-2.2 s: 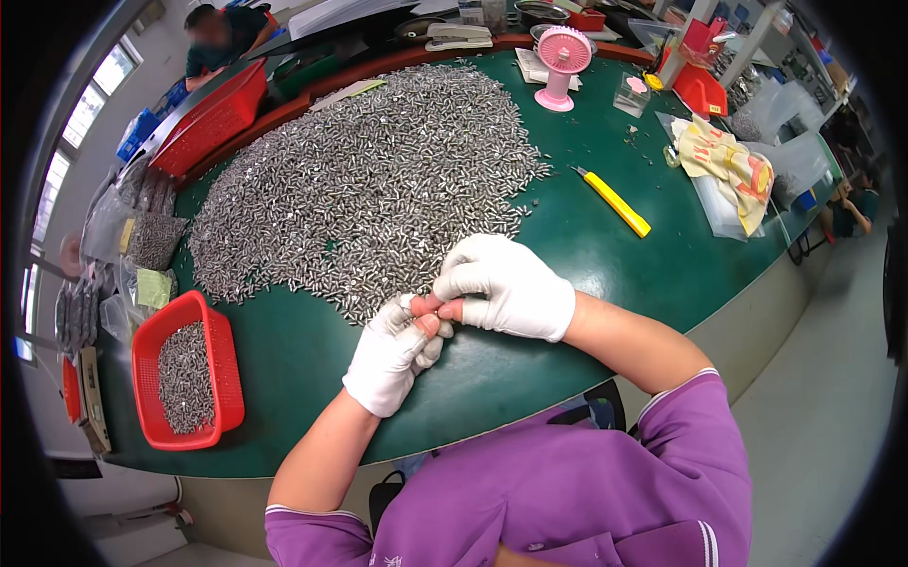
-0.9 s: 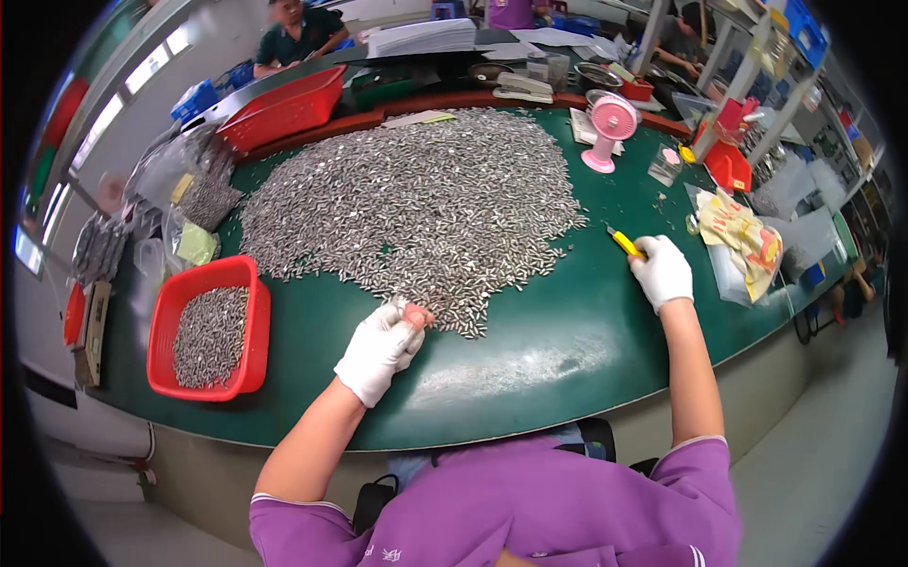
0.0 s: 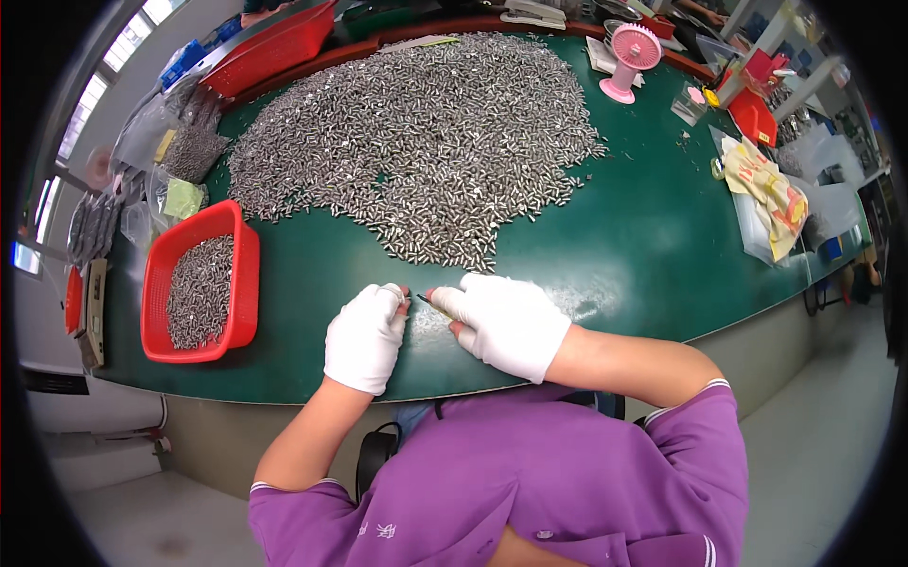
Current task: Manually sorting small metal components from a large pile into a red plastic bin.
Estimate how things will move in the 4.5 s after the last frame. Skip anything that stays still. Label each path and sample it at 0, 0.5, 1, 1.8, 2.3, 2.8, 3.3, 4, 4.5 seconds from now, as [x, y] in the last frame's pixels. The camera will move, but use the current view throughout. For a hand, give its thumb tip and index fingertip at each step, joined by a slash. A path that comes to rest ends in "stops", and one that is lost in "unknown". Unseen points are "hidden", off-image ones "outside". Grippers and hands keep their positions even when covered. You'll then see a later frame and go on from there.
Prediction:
yellow utility knife: [457, 325] [445, 323] [452, 313] [639, 187] [637, 205] stops
handful of small metal pins: hidden hidden hidden [396, 254] [426, 244] [450, 251] [477, 269] [465, 268] [473, 265]
left hand: [399, 307]/[396, 303] [398, 306]/[393, 305] [400, 307]/[392, 311] [390, 221]/[403, 232] [428, 220]/[429, 217] [443, 228]/[456, 228] [483, 257]/[487, 263] [465, 239]/[480, 255] [476, 247]/[483, 253]
right hand: [460, 324]/[441, 297] [446, 323]/[429, 298] [445, 321]/[425, 304] [633, 190]/[632, 171] [534, 215]/[531, 211] [526, 243]/[532, 234] [500, 258]/[499, 239] [510, 232]/[513, 223] [495, 250]/[489, 236]

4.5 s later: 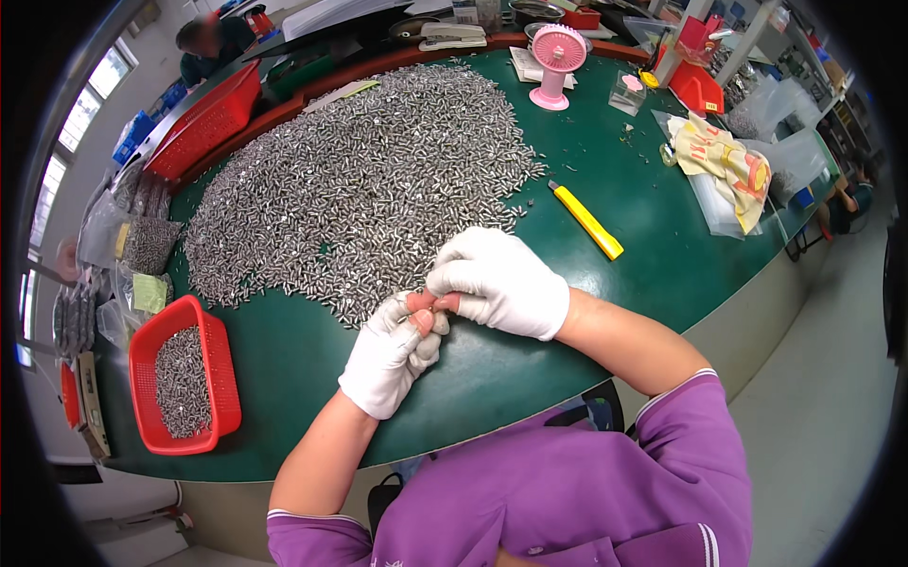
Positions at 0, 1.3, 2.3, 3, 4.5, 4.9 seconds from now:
left hand: [424, 308]/[434, 310] [416, 307]/[424, 302] [399, 298]/[420, 299] [448, 310]/[454, 303] [427, 301]/[437, 304] [421, 297]/[439, 289]
right hand: [443, 306]/[435, 293] [460, 279]/[462, 269] [462, 279]/[454, 271] [455, 308]/[452, 294] [471, 274]/[468, 267] [455, 300]/[436, 287]

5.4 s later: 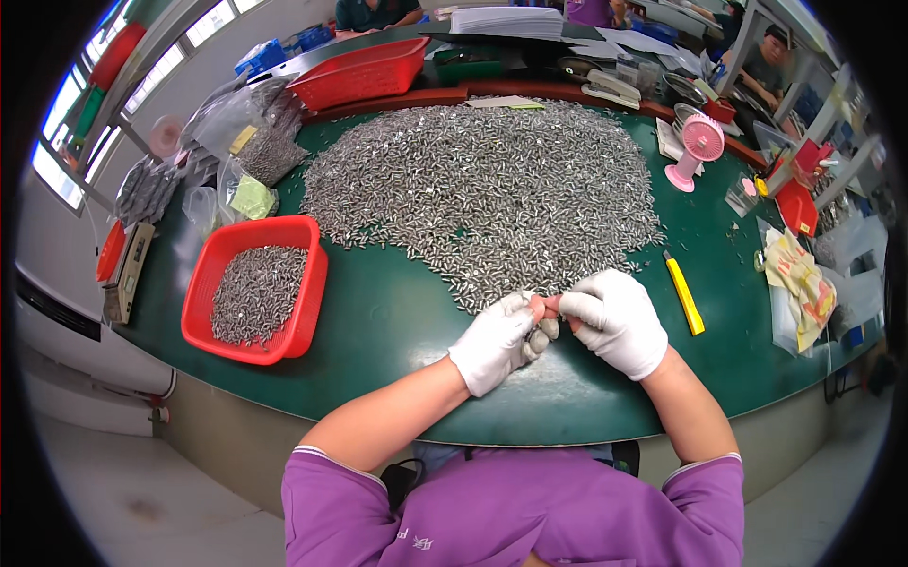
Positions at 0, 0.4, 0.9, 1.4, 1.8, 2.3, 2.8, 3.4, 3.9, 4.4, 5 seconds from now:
left hand: [538, 299]/[550, 308] [534, 297]/[547, 306] [535, 305]/[547, 309] [542, 311]/[545, 319] [542, 312]/[550, 321] [536, 312]/[543, 310] [544, 318]/[549, 313] [539, 313]/[544, 312] [533, 305]/[542, 311] [546, 321]/[553, 320] [526, 301]/[531, 313]
right hand: [574, 321]/[565, 306] [578, 296]/[575, 279] [569, 306]/[566, 294] [575, 292]/[574, 282] [576, 307]/[573, 292] [603, 288]/[603, 281] [561, 317]/[562, 307] [564, 318]/[563, 304] [603, 283]/[605, 280] [582, 305]/[582, 298] [600, 288]/[598, 278]

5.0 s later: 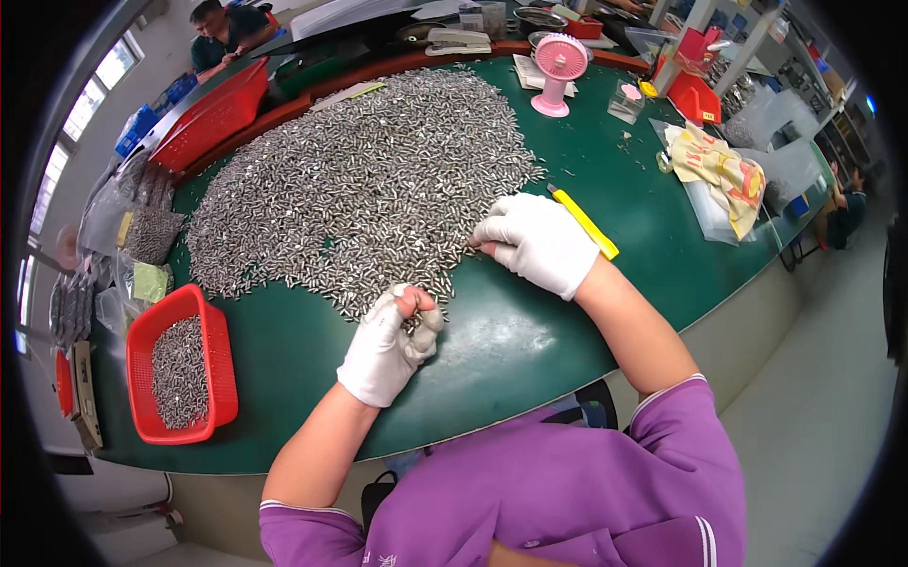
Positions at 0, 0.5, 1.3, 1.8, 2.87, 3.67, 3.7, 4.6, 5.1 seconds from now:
handful of small metal pins: [411, 322] [418, 324] [427, 330] stops
left hand: [407, 294]/[419, 303] [414, 297]/[427, 305] [427, 305]/[439, 305] [436, 306]/[446, 312] [417, 294]/[437, 303] [419, 304]/[432, 315] [416, 303]/[430, 315] [423, 301]/[434, 303] [434, 306]/[443, 311]
right hand: [488, 250]/[482, 241] [517, 235]/[517, 233] [461, 279]/[466, 264] [457, 293]/[455, 277] [488, 263]/[487, 255] [471, 262]/[466, 251] [476, 255]/[471, 243] [467, 268]/[469, 256] [460, 278]/[454, 267]

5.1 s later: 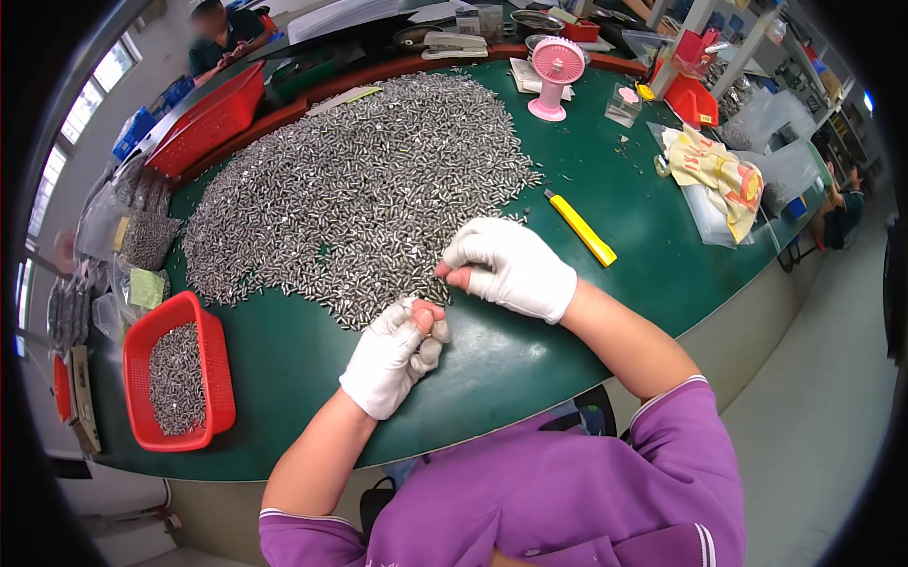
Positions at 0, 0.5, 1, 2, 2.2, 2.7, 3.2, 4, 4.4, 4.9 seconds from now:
left hand: [427, 312]/[437, 317] [416, 308]/[428, 304] [430, 316]/[436, 310] [413, 307]/[423, 309] [413, 309]/[420, 308] [428, 315]/[433, 304] [421, 311]/[428, 308] [405, 305]/[418, 302] [416, 310]/[426, 310] [428, 313]/[438, 319]
right hand: [453, 284]/[448, 273] [459, 281]/[461, 271] [445, 320]/[437, 302] [493, 226]/[490, 222] [489, 249]/[490, 249] [447, 308]/[447, 290] [451, 309]/[444, 299] [466, 283]/[459, 275] [456, 289]/[456, 273] [450, 294]/[445, 281]

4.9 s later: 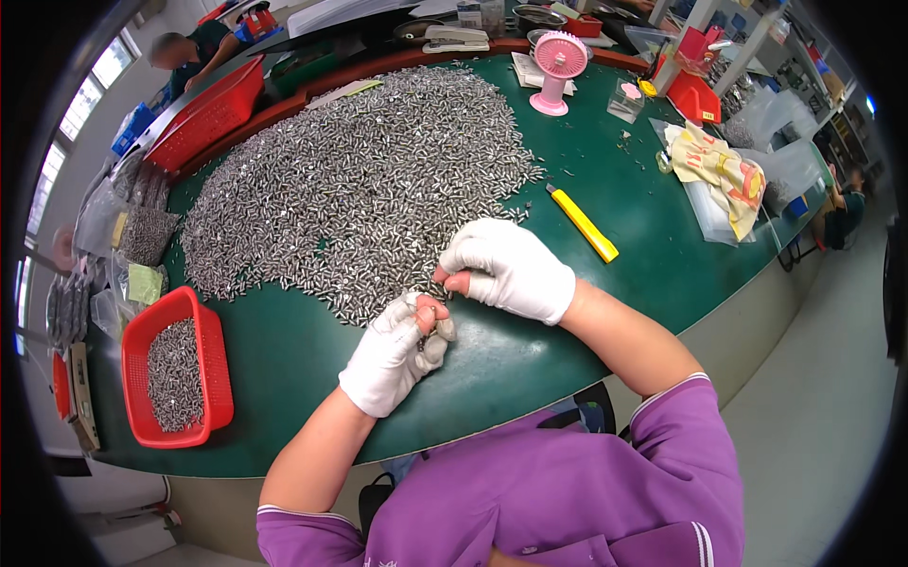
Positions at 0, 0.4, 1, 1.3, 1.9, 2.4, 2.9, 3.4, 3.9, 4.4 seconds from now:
handful of small metal pins: [424, 337] [419, 325] [424, 325] [421, 326] [411, 324] [415, 327] [405, 322] [424, 330] stops
left hand: [429, 308]/[439, 314] [412, 299]/[436, 304] [430, 311]/[434, 302] [425, 308]/[429, 303] [404, 298]/[419, 299] [415, 303]/[423, 300] [402, 298]/[411, 291] [431, 307]/[435, 311] [410, 296]/[426, 301] [429, 308]/[433, 299]
right hand: [451, 289]/[446, 276] [463, 286]/[456, 278] [440, 304]/[441, 288] [444, 296]/[439, 281] [496, 266]/[492, 262] [477, 260]/[471, 251] [457, 300]/[455, 290] [445, 316]/[442, 301] [465, 269]/[460, 260] [440, 304]/[438, 289]

